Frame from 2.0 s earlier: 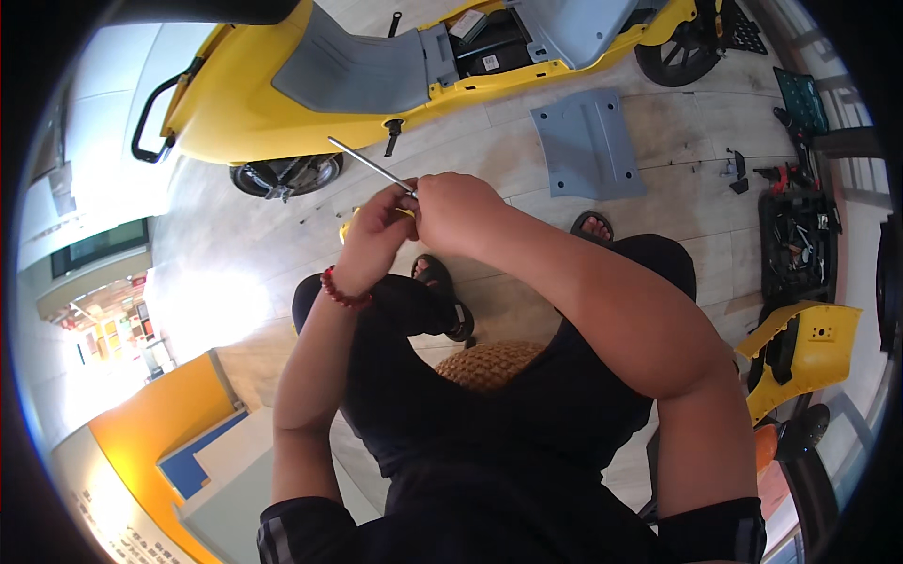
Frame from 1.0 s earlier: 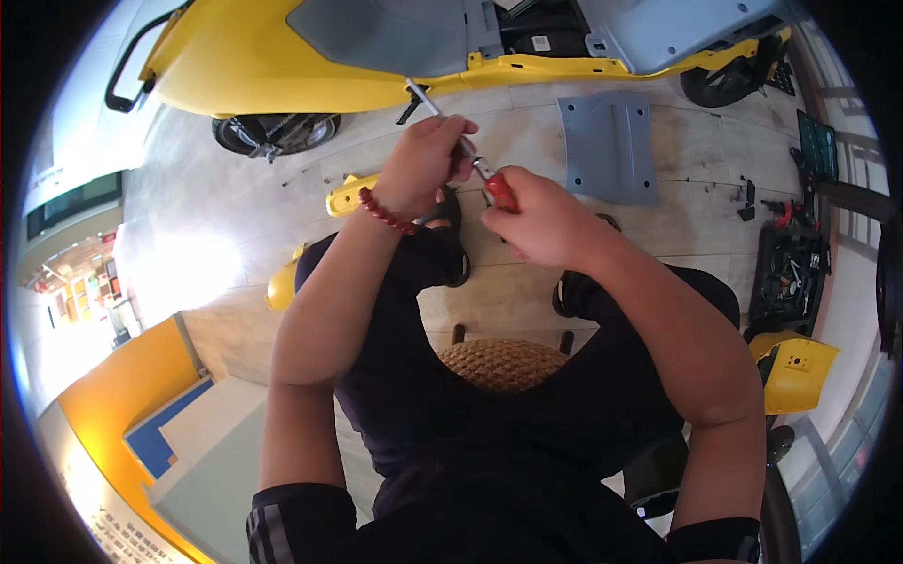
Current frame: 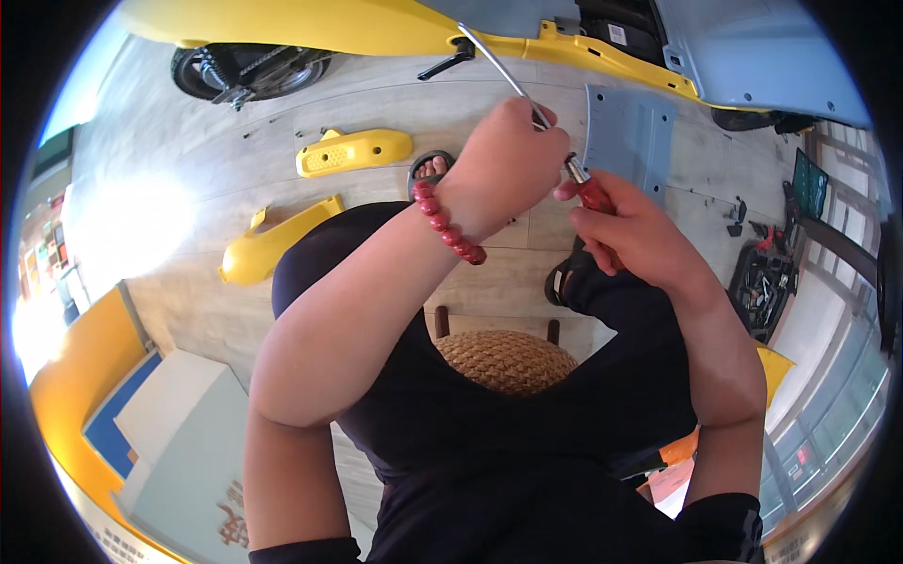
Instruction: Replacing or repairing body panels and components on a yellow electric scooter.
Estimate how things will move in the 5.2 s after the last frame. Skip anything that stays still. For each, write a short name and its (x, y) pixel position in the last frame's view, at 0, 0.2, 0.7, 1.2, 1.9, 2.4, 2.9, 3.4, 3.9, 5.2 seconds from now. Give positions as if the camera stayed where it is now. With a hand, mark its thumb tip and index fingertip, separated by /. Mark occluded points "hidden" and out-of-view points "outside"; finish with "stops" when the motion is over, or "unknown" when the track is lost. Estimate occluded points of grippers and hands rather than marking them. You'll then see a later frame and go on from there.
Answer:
red-handled long screwdriver: (546, 125) (554, 129) (602, 131) (592, 110) (593, 132) (579, 122) outside outside outside outside
left hand: (558, 134)/(549, 134) (562, 141)/(554, 137) (580, 157)/(578, 149) (595, 158)/(593, 153) (569, 149)/(562, 147) (543, 47)/(560, 88) unknown
right hand: (573, 213)/(561, 202) (573, 203)/(565, 198) (606, 186)/(601, 178) (591, 162)/(590, 161) (599, 187)/(598, 184) (565, 172)/(565, 153) (582, 47)/(601, 39) (576, 74)/(592, 62) (642, 76)/(658, 81) (655, 55)/(659, 64)

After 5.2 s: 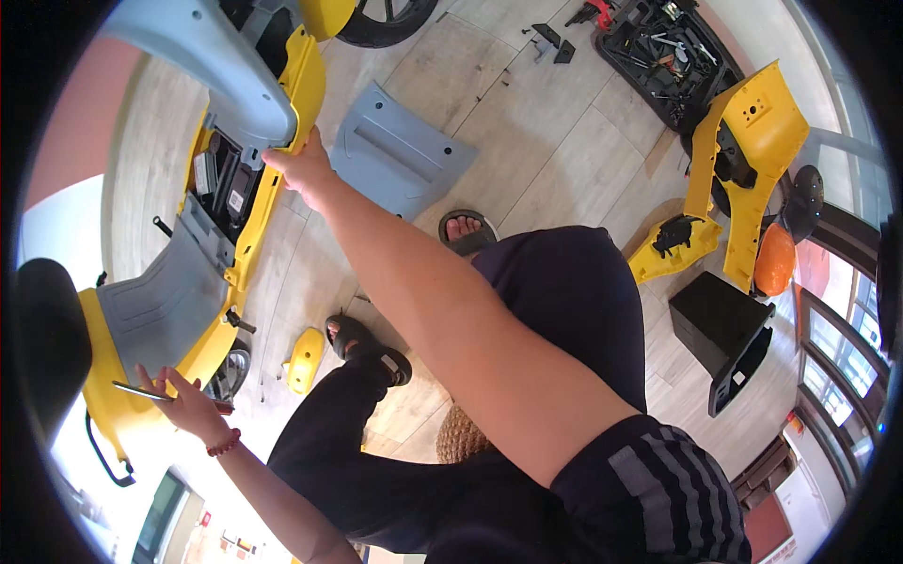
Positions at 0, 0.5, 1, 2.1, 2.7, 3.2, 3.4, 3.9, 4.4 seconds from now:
red-handled long screwdriver: (161, 398) (219, 382) (211, 382) (559, 129) (538, 150) (543, 156) (541, 156) (516, 174) (516, 174)
black L-shaped socket wrench with bit: (384, 306) (384, 306) (384, 306) (384, 306) (384, 306) (384, 306) (384, 306) (384, 306) (390, 288)
left hand: (165, 370)/(141, 364) (197, 355)/(195, 339) (163, 365)/(172, 343) (260, 389)/(268, 362) (274, 389)/(276, 370) (277, 393)/(280, 376) (281, 396)/(281, 379) (286, 397)/(282, 391) (284, 414)/(280, 408)
right hand: (263, 153)/(290, 126) (251, 230)/(264, 234) (209, 375)/(233, 391) (562, 147)/(565, 152) (544, 166)/(550, 163) (550, 174)/(561, 170) (551, 172)/(566, 165) (392, 237)/(399, 219) (406, 298)/(411, 289)

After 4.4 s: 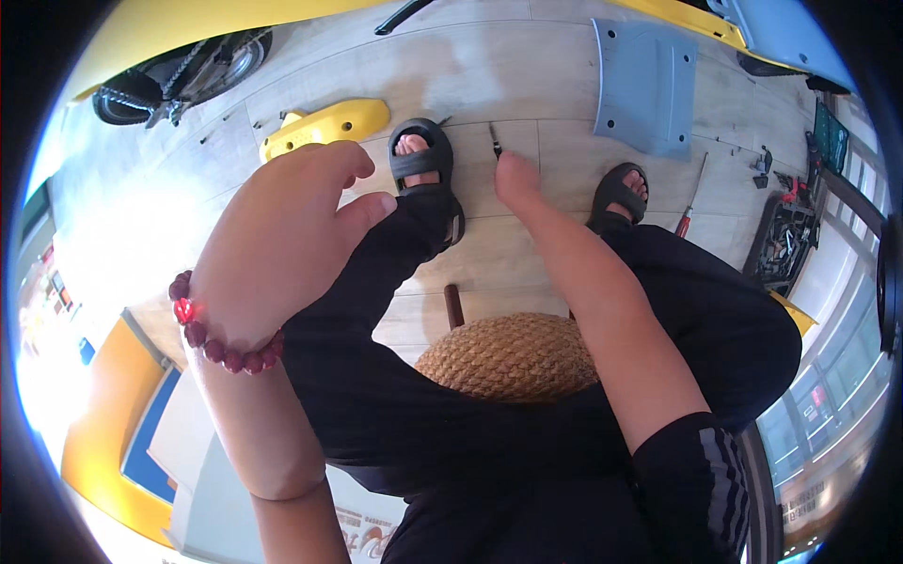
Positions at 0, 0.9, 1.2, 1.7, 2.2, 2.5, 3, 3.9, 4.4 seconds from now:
black L-shaped socket wrench with bit: (498, 149) (730, 354) (729, 347) (770, 284) (787, 312) (788, 298) (855, 300) (798, 98) (801, 96)
left hand: (381, 197)/(357, 177) (690, 224)/(649, 224) (689, 170)/(697, 203) (702, 38)/(740, 85) (764, 180)/(795, 187) (768, 171)/(790, 178) (858, 193)/(860, 212) (792, 64)/(791, 70) (794, 58)/(791, 61)
right hand: (495, 171)/(506, 169) (721, 344)/(686, 341) (718, 335)/(676, 356) (754, 278)/(712, 303) (767, 275)/(722, 302) (765, 270)/(709, 301) (835, 319)/(818, 310) (793, 108)/(774, 97) (798, 110)/(780, 94)

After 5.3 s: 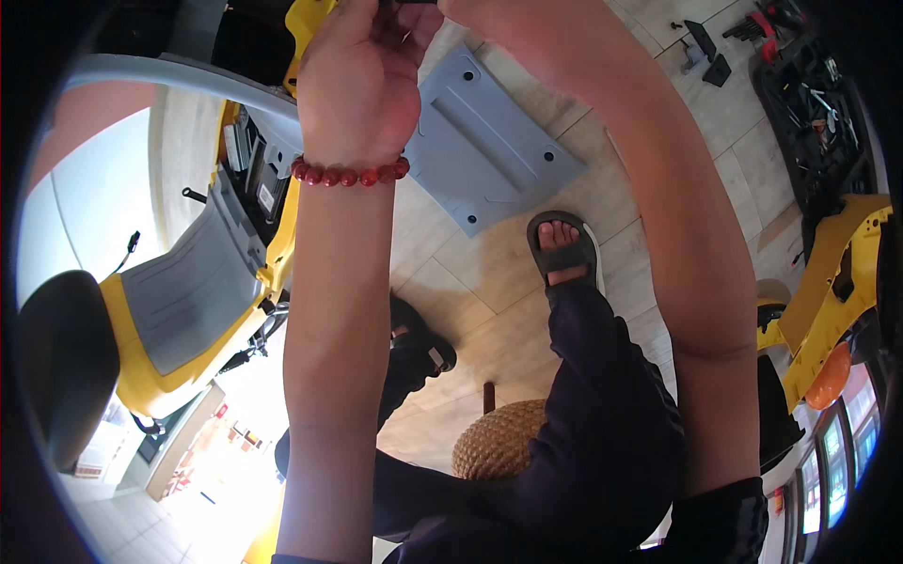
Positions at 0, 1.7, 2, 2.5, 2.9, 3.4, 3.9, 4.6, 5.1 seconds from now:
black L-shaped socket wrench with bit: (423, 3) (492, 5) (495, 5) (480, 6) (480, 11) (457, 25) (410, 49) (445, 232) (388, 391)
left hand: outside outside outside outside outside outside outside (401, 191)/(415, 185) (362, 361)/(371, 356)
right hand: (452, 3)/(462, 30) outside/(502, 6) outside outside (513, 22)/outside (502, 39)/(486, 10) outside (555, 30)/(565, 36) (580, 140)/(585, 132)

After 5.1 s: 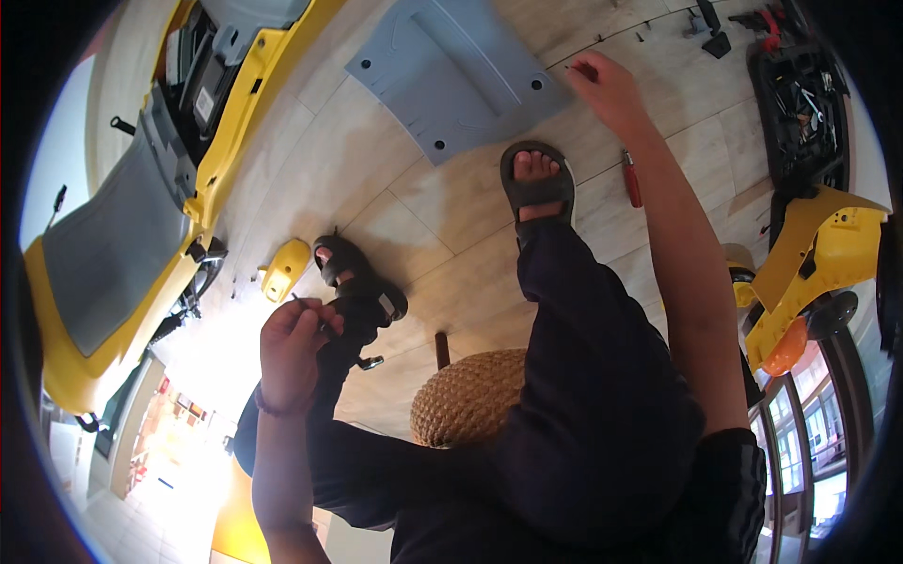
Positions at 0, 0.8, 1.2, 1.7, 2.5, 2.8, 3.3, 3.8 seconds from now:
black L-shaped socket wrench with bit: (343, 347) (327, 371) (338, 381) (333, 376) (356, 364) (363, 354) (369, 352) (374, 340)
small dark screw: (567, 66) hidden hidden hidden (555, 15) (548, 17) (541, 11) hidden
left hand: (311, 311)/(320, 304) (305, 349)/(310, 339) (320, 360)/(326, 351) (318, 356)/(324, 348) (329, 334)/(336, 327) (342, 328)/(350, 318) (344, 318)/(353, 314) (347, 306)/(358, 298)
right hand: (569, 76)/(574, 70) (462, 143)/(464, 134) (422, 180)/(420, 174) (419, 162)/(419, 159) (551, 18)/(559, 15) (545, 19)/(554, 16) (540, 9)/(547, 9) outside

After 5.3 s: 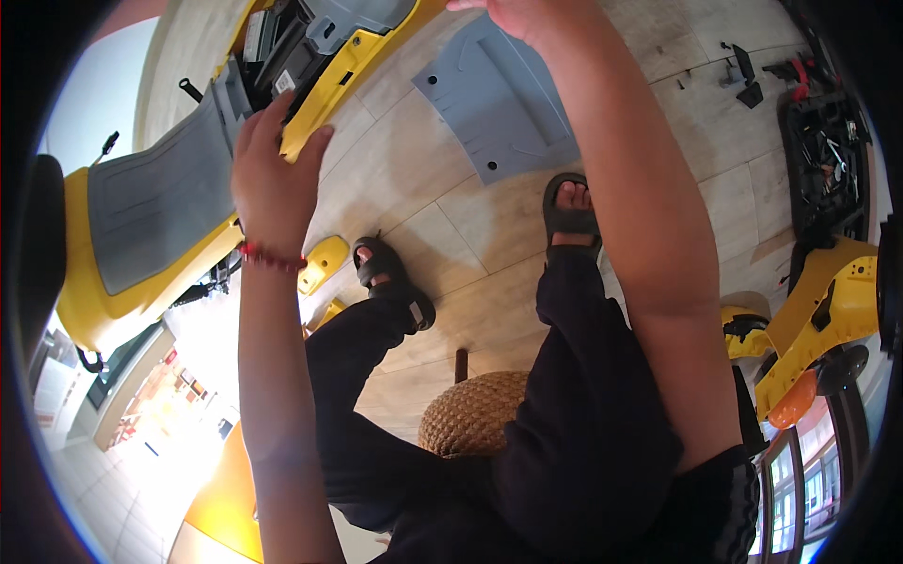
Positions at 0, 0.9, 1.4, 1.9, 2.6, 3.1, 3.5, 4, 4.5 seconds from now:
long yellow scooter side panel: (361, 54) (358, 61) (358, 62) (350, 63) (347, 63) (312, 74) (322, 68) (341, 64) (357, 65)
left hand: (318, 132)/(293, 103) (345, 110)/(318, 99) (343, 115)/(315, 99) (336, 113)/(311, 93) (330, 112)/(309, 90) (315, 114)/(294, 94) (309, 120)/(290, 97) (327, 116)/(303, 95) (337, 111)/(316, 87)
right hand: outside outside outside outside outside (445, 17)/outside (388, 8)/outside (409, 14)/outside (422, 15)/outside

